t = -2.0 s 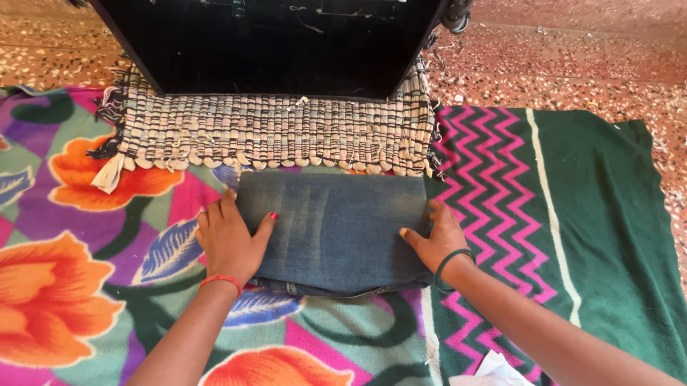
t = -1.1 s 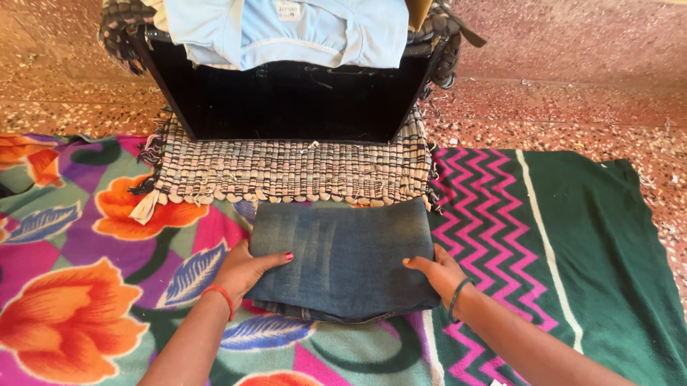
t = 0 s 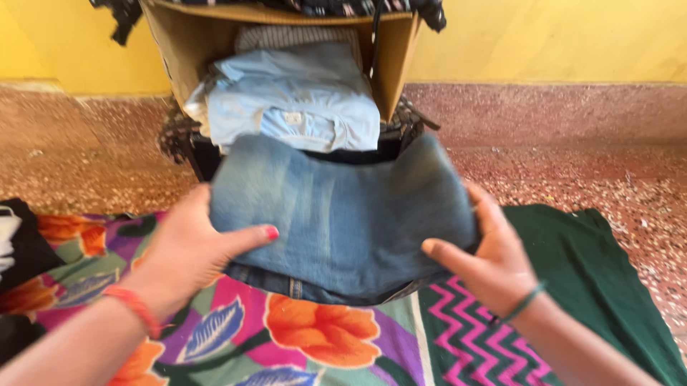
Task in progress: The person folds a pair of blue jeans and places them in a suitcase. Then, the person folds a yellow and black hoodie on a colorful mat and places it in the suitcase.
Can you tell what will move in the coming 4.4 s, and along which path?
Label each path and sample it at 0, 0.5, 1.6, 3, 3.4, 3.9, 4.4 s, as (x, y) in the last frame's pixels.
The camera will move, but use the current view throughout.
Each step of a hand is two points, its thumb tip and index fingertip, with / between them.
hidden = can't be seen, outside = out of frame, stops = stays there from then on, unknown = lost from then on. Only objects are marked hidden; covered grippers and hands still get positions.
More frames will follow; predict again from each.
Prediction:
folded blue jeans: (343, 223) outside outside hidden hidden hidden hidden
left hand: (269, 231)/(235, 202) outside outside (86, 339)/(86, 290) (6, 344)/outside outside outside
right hand: (428, 248)/(451, 187) outside outside (121, 350)/(69, 312) (26, 370)/outside outside outside

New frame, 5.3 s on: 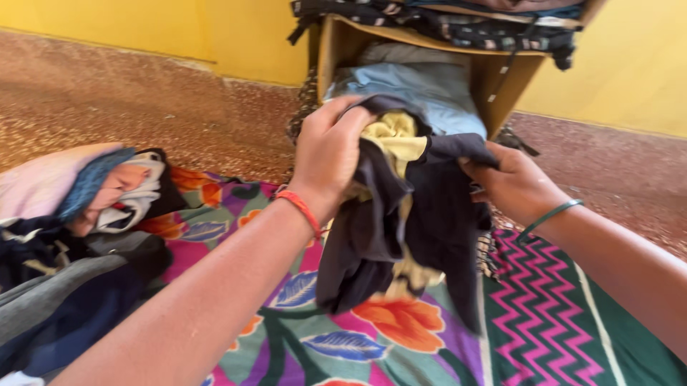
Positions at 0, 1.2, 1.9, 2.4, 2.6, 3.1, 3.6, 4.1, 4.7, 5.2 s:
yellow and black hoodie: (399, 204) (400, 272) (378, 267) (365, 263) (369, 263) (400, 268) (409, 287) (402, 284) (393, 283) (406, 286)
left hand: (362, 114)/(376, 112) (322, 247)/(319, 238) (330, 279)/(332, 269) (323, 278)/(318, 268) (312, 276)/(308, 268) (284, 269)/(281, 258) (313, 276)/(320, 263) (319, 293)/(322, 285) (310, 293)/(315, 277) (304, 265)/(313, 260)
right hand: (461, 164)/(449, 160) (510, 299)/(511, 296) (420, 274)/(417, 264) (382, 247)/(381, 243) (415, 216)/(412, 216) (583, 213)/(568, 217) (529, 305)/(525, 307) (452, 305)/(450, 279) (471, 281)/(472, 275) (548, 348)/(553, 341)

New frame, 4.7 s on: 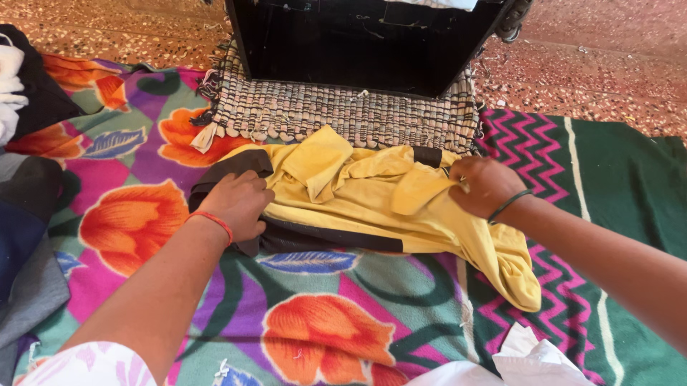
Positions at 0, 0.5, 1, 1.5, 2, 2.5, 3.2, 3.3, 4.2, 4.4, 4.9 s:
yellow and black hoodie: (360, 204) (375, 203) (384, 202) (371, 196) (371, 202) (362, 196) (356, 195) (356, 192) (355, 190) (359, 194) (353, 193)
left hand: (258, 224)/(262, 205) (242, 192)/(254, 184) (244, 187)/(252, 173) (217, 174)/(221, 159) (235, 179)/(218, 167) (191, 180)/(199, 165) (241, 207)/(244, 173) (245, 201)/(247, 166) (254, 183)/(260, 162) (256, 181)/(264, 157) (261, 190)/(266, 171)
right hand: (455, 188)/(456, 181) (533, 250)/(536, 240) (506, 274)/(509, 242) (505, 259)/(507, 241) (512, 304)/(520, 275) (527, 242)/(526, 227) (472, 194)/(452, 163) (466, 189)/(450, 153) (447, 203)/(455, 157) (449, 203)/(448, 186) (432, 180)/(413, 157)

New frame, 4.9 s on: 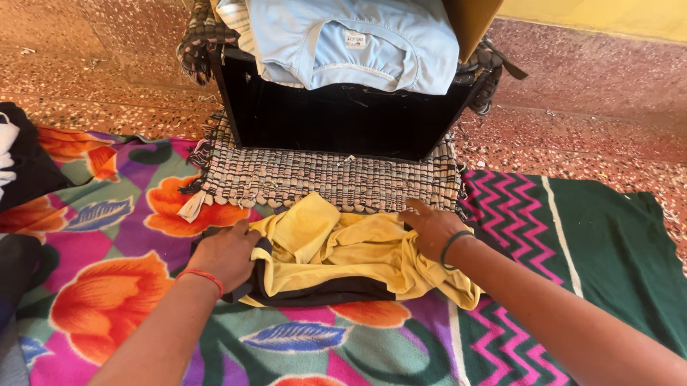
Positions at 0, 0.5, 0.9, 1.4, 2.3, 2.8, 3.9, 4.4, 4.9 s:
yellow and black hoodie: (341, 257) (344, 259) (361, 145) (368, 151) (361, 240) (366, 144) (329, 226) (338, 227) (339, 221)
left hand: (247, 259)/(253, 238) (248, 250)/(254, 242) (226, 124)/(214, 90) (155, 138)/(154, 121) (134, 262)/(147, 251) (34, 41)/(76, 40) (127, 288)/(135, 285) (255, 294)/(260, 279) (242, 316)/(249, 291)
right hand: (420, 242)/(401, 218) (421, 236)/(404, 230) (491, 143)/(478, 121) (544, 157)/(541, 143) (561, 346)/(555, 319) (638, 83)/(611, 82) (518, 339)/(511, 323) (548, 368)/(535, 357) (525, 363)/(511, 331)

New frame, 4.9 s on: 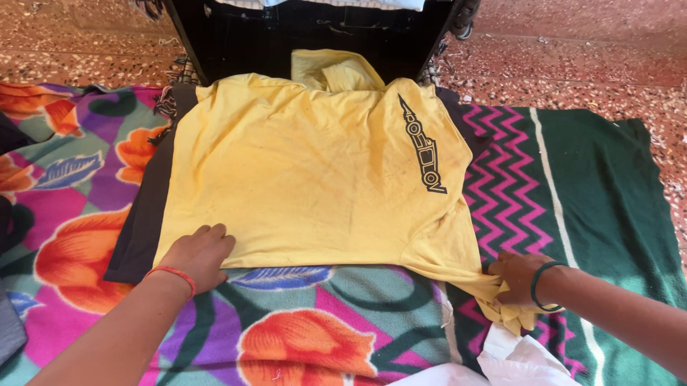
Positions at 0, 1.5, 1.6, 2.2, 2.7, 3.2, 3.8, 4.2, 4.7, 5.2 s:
yellow and black hoodie: (317, 177) (318, 185) (319, 185) (320, 180) (322, 204) (323, 217) (318, 197) (319, 187) (323, 185) (319, 181)
left hand: (220, 275)/(226, 251) (166, 283)/(165, 268) (163, 279)/(162, 265) (116, 248)/(130, 237) (129, 296)/(135, 295) (142, 321)/(148, 317) (132, 282)/(148, 279) (156, 233)/(162, 223) (161, 226)/(157, 207) (218, 233)/(196, 199)
right hand: (503, 302)/(492, 273) (499, 252)/(497, 258) (497, 253)/(498, 259) (522, 225)/(529, 225) (511, 277)/(525, 267) (507, 295)/(520, 290) (507, 224)/(518, 222) (477, 186)/(492, 189) (474, 185)/(485, 186) (405, 208)/(402, 187)

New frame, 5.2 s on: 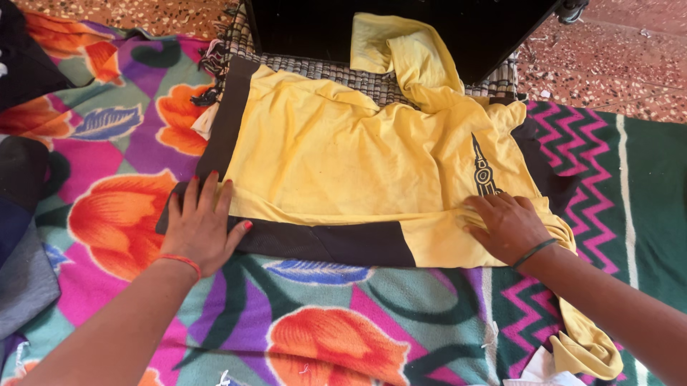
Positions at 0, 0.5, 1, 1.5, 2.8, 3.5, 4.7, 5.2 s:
yellow and black hoodie: (367, 177) (373, 174) (376, 178) (383, 178) (383, 178) (404, 176) (440, 185) (421, 179)
left hand: (247, 223)/(226, 179) (250, 229)/(227, 179) (221, 190)/(227, 179) (263, 210)/(252, 173) (297, 233)/(288, 187) (463, 252)/(483, 214) (574, 200)/(555, 175) (494, 123)/(490, 82)
right hand: (466, 229)/(467, 203) (489, 215)/(494, 204) (490, 212)/(493, 203) (447, 215)/(445, 187) (435, 276)/(437, 227) (548, 292)/(578, 255) (621, 185)/(599, 179) (547, 246)/(553, 223)

